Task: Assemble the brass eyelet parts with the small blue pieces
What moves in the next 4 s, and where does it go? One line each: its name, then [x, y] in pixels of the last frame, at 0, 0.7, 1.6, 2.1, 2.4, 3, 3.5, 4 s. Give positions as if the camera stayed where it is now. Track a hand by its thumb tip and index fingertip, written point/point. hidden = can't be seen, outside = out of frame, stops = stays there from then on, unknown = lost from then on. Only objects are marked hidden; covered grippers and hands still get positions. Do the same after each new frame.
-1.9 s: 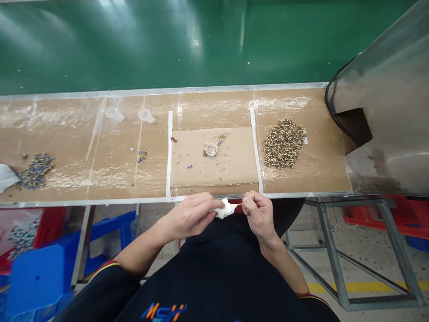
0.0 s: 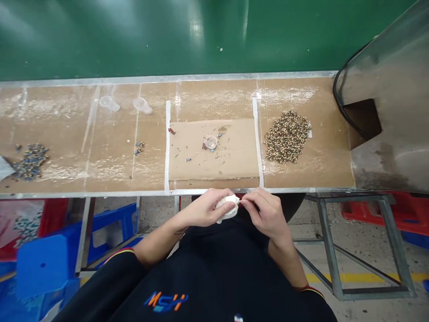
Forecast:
crumpled white tissue: [229, 207] [227, 211] [226, 212] [219, 220] [228, 202] [216, 216] [221, 208] [225, 211]
wooden toothpick: [240, 201] [238, 207] [239, 205] [237, 208] [238, 200] [235, 209] stops
left hand: [236, 204]/[235, 208] [236, 208]/[227, 214] [235, 211]/[227, 213] [235, 210]/[226, 213] [235, 207]/[230, 207] [232, 212]/[220, 212] [225, 211]/[219, 215] [224, 209]/[214, 215]
right hand: [243, 199]/[242, 207] [241, 204]/[237, 207] [240, 205]/[238, 207] [240, 205]/[238, 210] [240, 195]/[241, 205] [238, 209]/[234, 211] [236, 202]/[243, 218] [237, 203]/[242, 220]

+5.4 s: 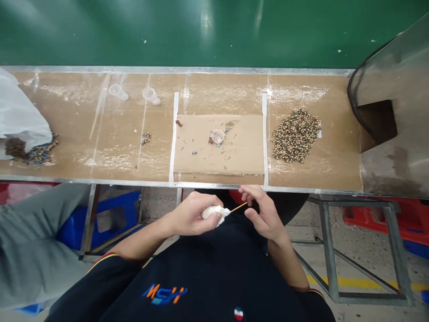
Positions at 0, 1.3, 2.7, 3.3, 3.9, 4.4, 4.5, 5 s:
crumpled white tissue: [216, 213] [219, 212] [209, 212] [239, 207] [244, 210] [243, 205] [247, 208] [225, 203]
wooden toothpick: [238, 207] [239, 211] [283, 210] [268, 208] [255, 203] [264, 206] [257, 207] [312, 206]
left hand: [220, 212]/[219, 216] [233, 212]/[227, 215] [216, 192]/[210, 203] [241, 202]/[245, 191] [257, 204]/[247, 198] [248, 198]/[240, 194] [257, 202]/[247, 197] [240, 202]/[230, 194]
right hand: [245, 208]/[240, 190] [242, 218]/[245, 210] [302, 210]/[299, 211] [283, 207]/[280, 208] [256, 198]/[259, 202] [275, 203]/[278, 207] [260, 203]/[263, 209] [320, 202]/[320, 208]

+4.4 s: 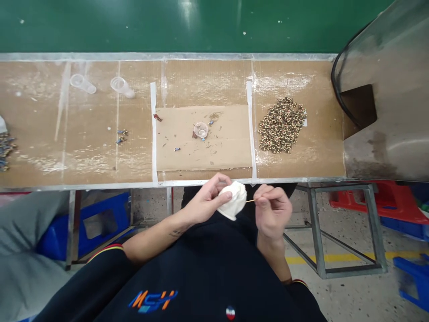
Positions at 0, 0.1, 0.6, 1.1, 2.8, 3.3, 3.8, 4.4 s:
crumpled white tissue: [233, 199] [237, 202] [215, 200] [246, 197] [354, 100] stops
wooden toothpick: [251, 200] [245, 202] [299, 196] hidden [261, 206] [260, 201] [242, 111] [207, 111]
left hand: [235, 193]/[228, 190] [243, 197]/[235, 192] [227, 197]/[218, 191] [263, 197]/[249, 189] unknown
right hand: [262, 196]/[265, 200] [248, 198]/[251, 203] [305, 192]/[306, 198] [262, 193]/[265, 199] [272, 210]/[271, 212] [269, 206]/[273, 209] [248, 106]/[259, 101] [213, 112]/[214, 105]

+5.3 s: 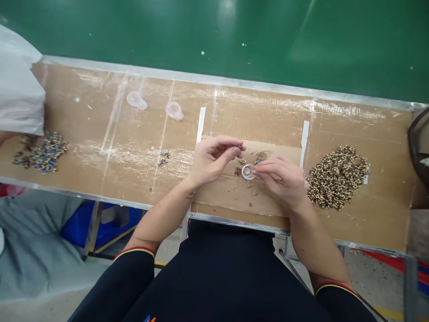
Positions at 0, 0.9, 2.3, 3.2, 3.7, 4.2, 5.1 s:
wooden toothpick: [253, 172] [282, 177] [278, 175] [288, 175] [297, 169] [251, 172] hidden
small blue piece: [241, 147] [256, 164] [262, 174] [261, 172] [245, 156] [241, 153] [239, 154]
left hand: [241, 150]/[242, 147] [254, 165]/[256, 167] [258, 173]/[261, 176] [257, 172]/[260, 175] [243, 158]/[245, 156] [245, 155]/[240, 154] [240, 153]/[234, 153]
right hand: [253, 170]/[252, 175] [303, 178]/[307, 179] [296, 177]/[301, 181] [310, 178]/[313, 181] [321, 173]/[323, 177] [250, 175]/[251, 178] [371, 151]/[352, 157]

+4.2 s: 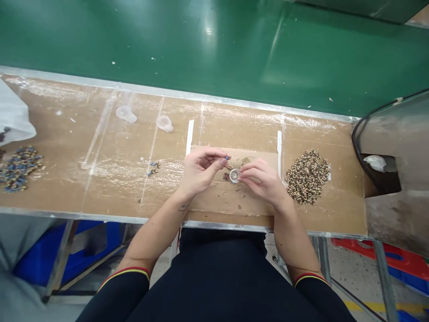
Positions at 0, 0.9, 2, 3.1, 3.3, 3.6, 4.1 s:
small blue piece: [228, 157] [226, 158] [235, 164] [244, 172] stops
brass eyelet part: hidden hidden hidden [269, 167] [260, 173] [251, 174] [248, 175]
left hand: [231, 159]/[227, 158] [227, 158]/[222, 158] [238, 166]/[233, 164] [245, 175]/[245, 172] [245, 175]/[245, 173] [246, 176]/[246, 174] [244, 176]/[244, 177]
right hand: [238, 177]/[238, 180] [327, 152]/[316, 158] [289, 163]/[288, 164] [268, 168]/[273, 168] [257, 174]/[261, 174] [249, 175]/[251, 175] [246, 177]/[246, 178]

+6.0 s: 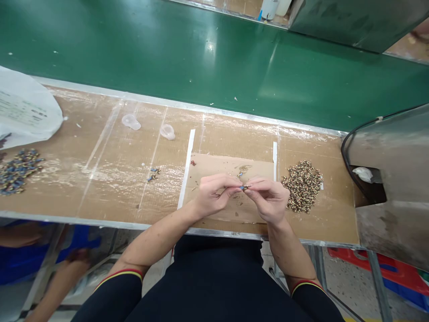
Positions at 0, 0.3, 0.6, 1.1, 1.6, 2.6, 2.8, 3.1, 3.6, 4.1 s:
small blue piece: [242, 189] [242, 191] [242, 191] [242, 188] [244, 186] [244, 188] [244, 188] [242, 186] [234, 180] [234, 181]
brass eyelet part: [245, 188] [245, 189] [245, 190] [246, 186] [247, 186] [247, 187] [247, 187] [249, 186] [257, 185] [257, 186]
left hand: [242, 187]/[245, 190] [243, 190]/[243, 191] [242, 190]/[242, 193] [242, 188]/[242, 189] [245, 186]/[243, 190] [243, 190]/[245, 190] [243, 189]/[246, 190] [242, 187]/[244, 189] [234, 181]/[237, 182] [234, 181]/[232, 180]
right hand: [244, 189]/[246, 190] [242, 190]/[245, 191] [242, 193]/[244, 194] [243, 189]/[243, 190] [248, 185]/[244, 183] [246, 187]/[243, 187] [245, 188]/[243, 187] [247, 187]/[244, 186] [255, 187]/[256, 185] [253, 187]/[259, 187]

